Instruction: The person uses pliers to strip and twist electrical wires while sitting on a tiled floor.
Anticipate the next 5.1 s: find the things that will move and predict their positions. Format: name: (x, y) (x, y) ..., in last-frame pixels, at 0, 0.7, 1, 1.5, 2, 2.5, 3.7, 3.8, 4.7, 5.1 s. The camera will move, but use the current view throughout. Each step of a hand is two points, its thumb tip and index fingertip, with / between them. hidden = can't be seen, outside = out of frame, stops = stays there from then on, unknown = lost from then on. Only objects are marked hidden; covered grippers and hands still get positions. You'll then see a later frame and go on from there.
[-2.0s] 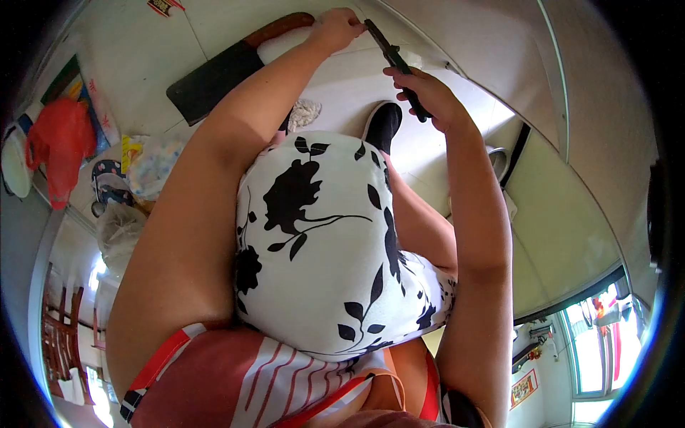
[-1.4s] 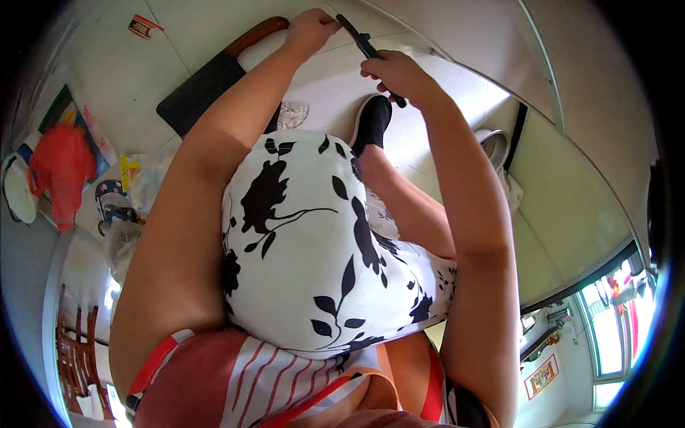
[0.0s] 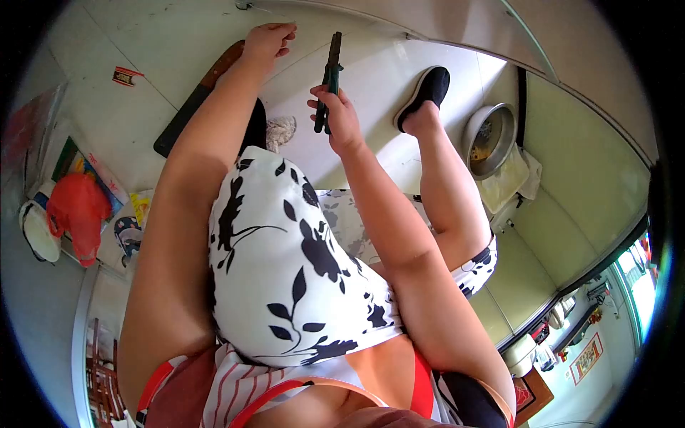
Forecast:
green and yellow pliers: (332, 76) (339, 82) (339, 86) (335, 82) (306, 69) (307, 70) (301, 68) (304, 68) (300, 78) (308, 69)
left hand: (293, 26)/(294, 28) (288, 30)/(282, 31) (283, 21)/(278, 18) (292, 23)/(290, 24) (286, 35)/(282, 33) (289, 37)/(286, 35) (289, 35)/(316, 41) (291, 36)/(315, 42) (274, 26)/(292, 28) (288, 30)/(292, 24)
right hand: (320, 93)/(315, 90) (327, 97)/(322, 96) (327, 100)/(323, 98) (323, 101)/(318, 97) (303, 92)/(296, 90) (301, 94)/(300, 96) (318, 80)/(315, 92) (322, 80)/(315, 86) (297, 108)/(311, 81) (304, 95)/(316, 68)

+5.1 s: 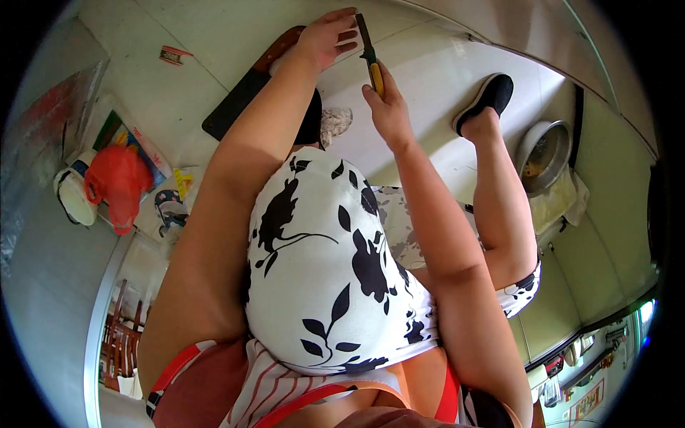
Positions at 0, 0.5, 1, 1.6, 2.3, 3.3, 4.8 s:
green and yellow pliers: (371, 61) (361, 65) (364, 63) (367, 61) (360, 61) (365, 64) (386, 55)
left hand: (350, 19)/(354, 13) (343, 20)/(350, 15) (356, 29)/(375, 34) (347, 22)/(373, 29) (349, 23)/(360, 33) (346, 21)/(363, 27) (348, 14)/(354, 14)
right hand: (366, 88)/(379, 61) (359, 83)/(359, 74) (378, 78)/(352, 76) (384, 73)/(358, 71) (357, 81)/(349, 86) (378, 81)/(348, 77) (389, 88)/(393, 50)

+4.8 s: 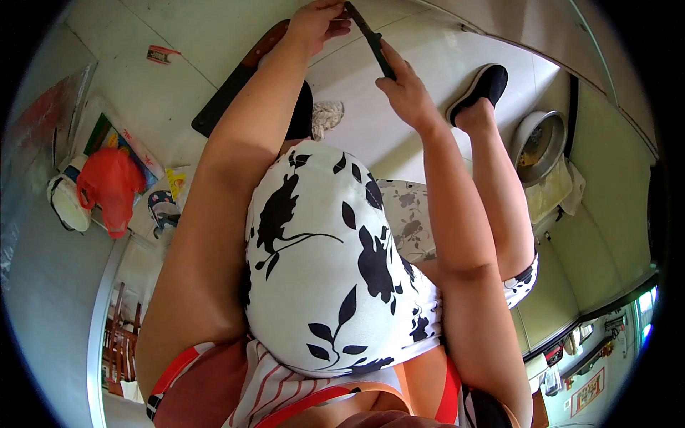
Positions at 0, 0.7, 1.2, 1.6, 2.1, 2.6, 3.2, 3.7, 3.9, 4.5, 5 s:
green and yellow pliers: (378, 46) (362, 53) (358, 59) (349, 54) (346, 63) (417, 109) (446, 81) (389, 75) (387, 68) (380, 53) (381, 52)
left hand: (337, 6)/(344, 6) (337, 9)/(344, 7) (350, 14)/(364, 27) (339, 8)/(356, 20) (338, 4)/(351, 8) (344, 9)/(339, 12) (343, 13)/(334, 13) (333, 16)/(324, 14) (335, 16)/(330, 14) (337, 19)/(335, 16) (339, 20)/(338, 16)
right hand: (382, 80)/(385, 41) (377, 74)/(361, 54) (374, 75)/(350, 72) (352, 71)/(336, 77) (350, 89)/(326, 87) (426, 132)/(437, 120) (438, 102)/(439, 92) (385, 100)/(381, 80) (383, 93)/(380, 73) (378, 79)/(380, 55) (380, 76)/(381, 53)

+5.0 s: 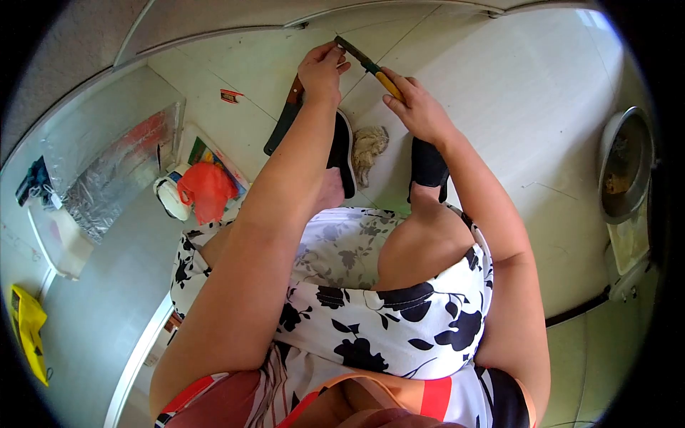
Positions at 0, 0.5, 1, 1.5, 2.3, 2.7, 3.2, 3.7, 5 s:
green and yellow pliers: (375, 71) (367, 80) (361, 87) (369, 85) (381, 87) (457, 107) (468, 118) stops
thin wire: (337, 39) hidden hidden hidden (341, 45) (399, 48) (431, 24) stops
left hand: (336, 48)/(337, 44) (339, 57)/(367, 54) (355, 63)/(358, 70) (337, 58)/(366, 55) (353, 57)/(371, 66) (385, 48)/(385, 50) (402, 22)/(408, 23) (419, 22)/(421, 20) (418, 31)/(419, 29)
right hand: (386, 96)/(387, 70) (392, 90)/(361, 88) (346, 127)/(366, 110) (387, 103)/(360, 104) (389, 102)/(372, 108) (457, 135)/(473, 116) (454, 18)/(446, 19) (458, 24)/(453, 24) (467, 25)/(463, 25)

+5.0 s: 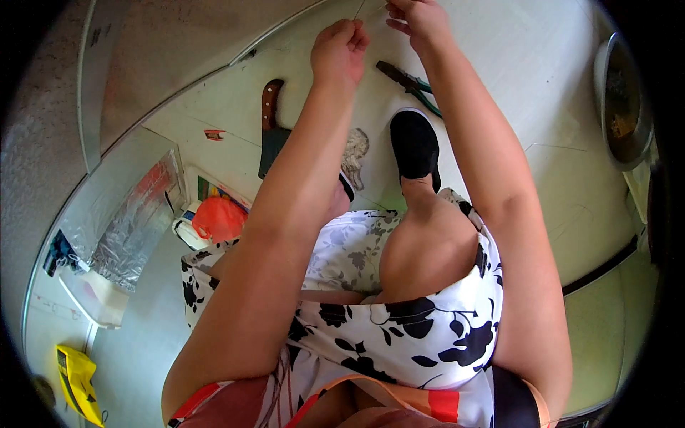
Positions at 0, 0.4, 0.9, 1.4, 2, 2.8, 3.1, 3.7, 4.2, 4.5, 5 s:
thin wire: (360, 10) (360, 20) (366, 5) (380, 14) (388, 12) (386, 8) (388, 7) (388, 7) (374, 7) (378, 14) (383, 8)
left hand: (345, 23)/(347, 21) (348, 32)/(354, 30) (358, 15)/(363, 18) (364, 11)/(375, 12) (365, 7)/(372, 6) (366, 8)/(377, 10) (372, 6)/(383, 8) (372, 11)/(384, 10) (381, 14)/(389, 19) (382, 21)/(387, 26) (371, 10)/(360, 13)
right hand: outside (410, 10)/(408, 15) (385, 5)/(386, 10) (384, 5)/(383, 10) (401, 16)/(400, 18) outside (392, 3)/(395, 12) (397, 13)/(405, 9) (393, 13)/(399, 10) (388, 8)/(394, 3) (391, 9)/(396, 9)

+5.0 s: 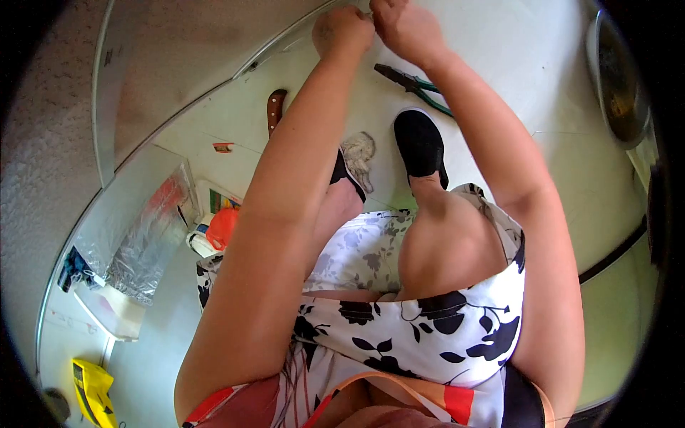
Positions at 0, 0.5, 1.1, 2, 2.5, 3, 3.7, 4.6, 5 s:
green and yellow pliers: (416, 88) (416, 88) (416, 88) (417, 90) (422, 66) (400, 60) (392, 62) (391, 56) (389, 56)
thin wire: (369, 13) (365, 16) (360, 21) (357, 14) (345, 38) (352, 36) (341, 41) stops
left hand: (359, 16)/(350, 20) (382, 17)/(369, 14) (358, 20)/(368, 18) (356, 18)/(370, 16) (352, 53)/(359, 51) (373, 45)/(394, 45) (368, 46)/(386, 45) (363, 40)/(385, 40) (364, 43)/(390, 48)
right hand: (376, 13)/(381, 12) (358, 24)/(361, 23) (364, 7)/(378, 17) (431, 103)/(435, 90) (417, 105)/(417, 101) (407, 92)/(400, 88) (406, 83)/(392, 83) (409, 72)/(393, 78) (407, 76)/(388, 77)

